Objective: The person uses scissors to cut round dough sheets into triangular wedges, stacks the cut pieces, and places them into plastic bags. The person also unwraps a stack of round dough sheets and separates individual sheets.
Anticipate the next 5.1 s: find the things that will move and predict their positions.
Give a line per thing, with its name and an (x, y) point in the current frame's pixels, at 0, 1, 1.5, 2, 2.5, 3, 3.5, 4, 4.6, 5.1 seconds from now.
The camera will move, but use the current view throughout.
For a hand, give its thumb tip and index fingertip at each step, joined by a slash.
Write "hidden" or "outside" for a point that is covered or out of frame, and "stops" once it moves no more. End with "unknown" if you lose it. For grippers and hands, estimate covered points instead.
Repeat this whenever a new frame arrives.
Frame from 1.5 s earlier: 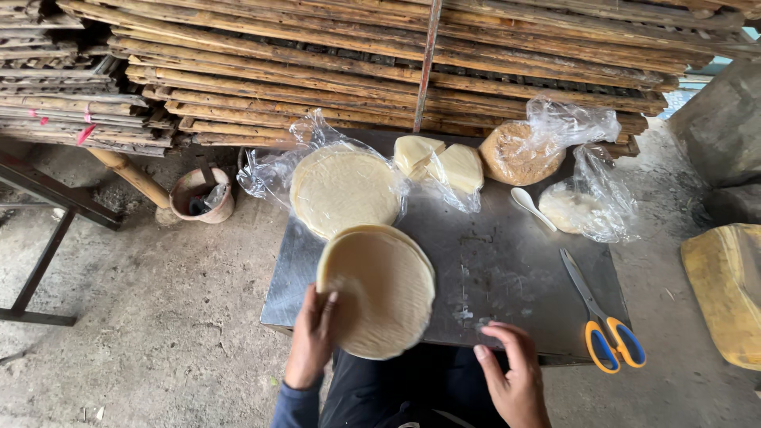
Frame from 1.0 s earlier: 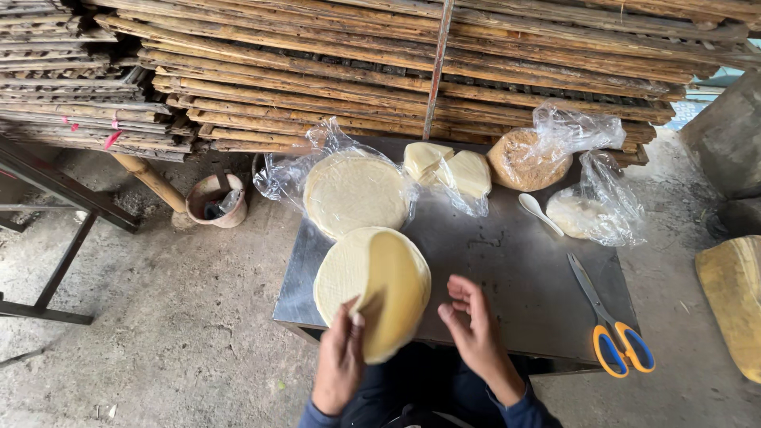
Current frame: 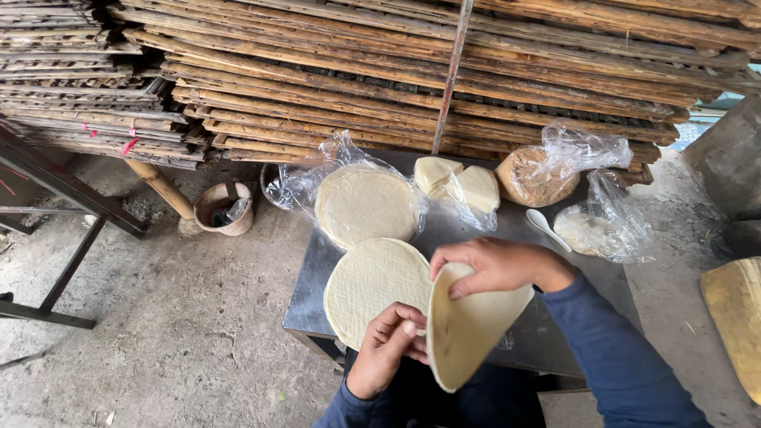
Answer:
thin bunch of round dough sheets: (470, 323) (426, 283) (426, 290) (424, 293) (426, 292) (427, 296) stops
left hand: (412, 325)/(424, 320) (389, 316)/(395, 317) (396, 327)/(399, 324) (397, 327)/(401, 326) (393, 326)/(396, 324) (397, 326)/(397, 321) (406, 338)/(403, 329) (411, 344)/(409, 337) (407, 343)/(403, 341) (405, 344)/(403, 343)
right hand: (452, 299)/(436, 279) (406, 325)/(408, 310) (406, 320)/(410, 315) (412, 329)/(414, 321) (419, 320)/(418, 321) (413, 334)/(414, 331) (416, 337)/(417, 329) (421, 339)/(423, 332) stops

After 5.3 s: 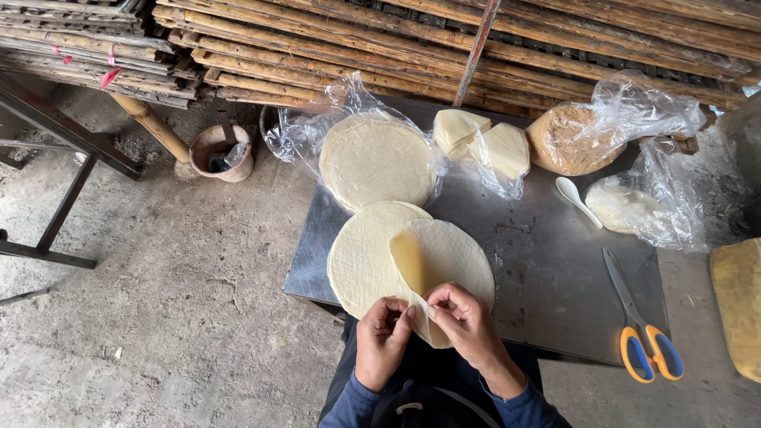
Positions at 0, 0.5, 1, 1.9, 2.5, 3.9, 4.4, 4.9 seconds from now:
thin bunch of round dough sheets: (439, 269) (441, 268) (440, 276) (423, 299) (393, 291) (387, 286) (390, 291) (391, 291)
single round dough sheet: hidden hidden hidden (448, 293) (445, 276) (494, 253) (535, 248) (536, 248)
left hand: (412, 311)/(408, 310) (410, 312)/(407, 310) (418, 298)/(413, 289) (400, 280)/(405, 277) (346, 278)/(353, 278) (330, 276)/(336, 276) (341, 277)/(344, 277) (343, 281)/(346, 280)
right hand: (430, 308)/(429, 308) (432, 294)/(437, 294) (430, 301)/(428, 294) (452, 265)/(452, 268) (467, 241)/(468, 250) (534, 222)/(536, 230) (572, 231)/(585, 225) (584, 255)/(589, 254)

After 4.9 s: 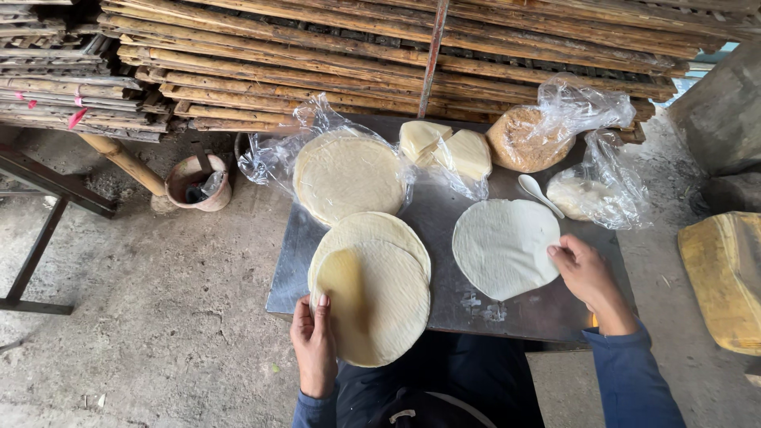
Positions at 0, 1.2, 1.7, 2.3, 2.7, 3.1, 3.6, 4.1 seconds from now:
thin bunch of round dough sheets: (371, 303) (390, 296) (387, 285) (391, 284) (390, 286) (388, 295) (387, 295) (394, 302)
left hand: (323, 298)/(326, 297) (373, 290)/(376, 285) (371, 308)/(378, 302) (383, 324)/(384, 320) (371, 321)/(372, 318) (378, 318)/(374, 313) (386, 315)/(386, 311) (380, 304)/(377, 295)
right hand: (551, 249)/(556, 248) (433, 337)/(434, 314) (391, 337)/(395, 318) (390, 337)/(397, 322) (400, 324)/(398, 323) (404, 317)/(402, 317) (396, 295)/(400, 293) (395, 312)/(399, 307)

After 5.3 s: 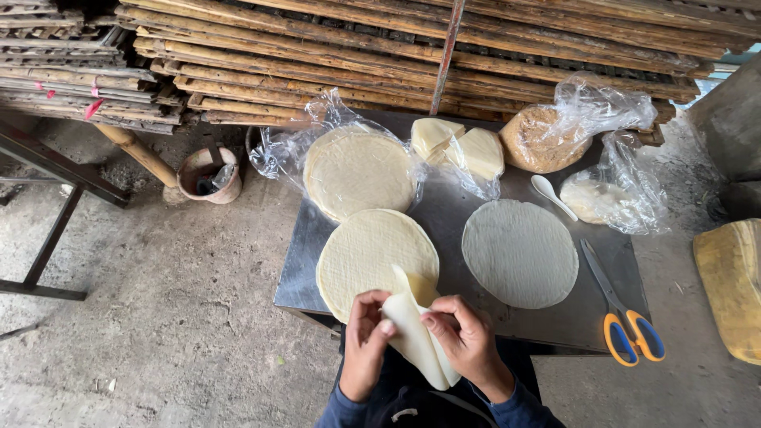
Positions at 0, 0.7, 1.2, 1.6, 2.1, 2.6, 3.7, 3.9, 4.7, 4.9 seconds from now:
thin bunch of round dough sheets: (416, 327) (420, 333) (415, 340) (420, 351) (425, 343) (420, 345) (418, 360) (412, 353) (423, 353) (415, 341)
single round dough sheet: hidden (446, 317) (444, 327) (443, 348) (451, 333) (449, 334) (447, 342) (459, 334) (472, 337) (486, 315)
left hand: (392, 320)/(389, 303) (416, 321)/(411, 315) (395, 318)/(389, 316) (420, 318)/(411, 310) (418, 327)/(414, 327) (395, 325)/(390, 321) (414, 331)/(407, 337) (387, 320)/(383, 330) (397, 310)/(394, 316) (372, 303)/(374, 311)
right hand: (427, 316)/(435, 314) (438, 326)/(443, 305) (446, 303)/(454, 304) (440, 327)/(450, 321) (435, 338)/(451, 319) (446, 322)/(458, 318) (438, 329)/(449, 322) (458, 317)/(468, 316) (497, 312)/(505, 304) (524, 302)/(535, 297)

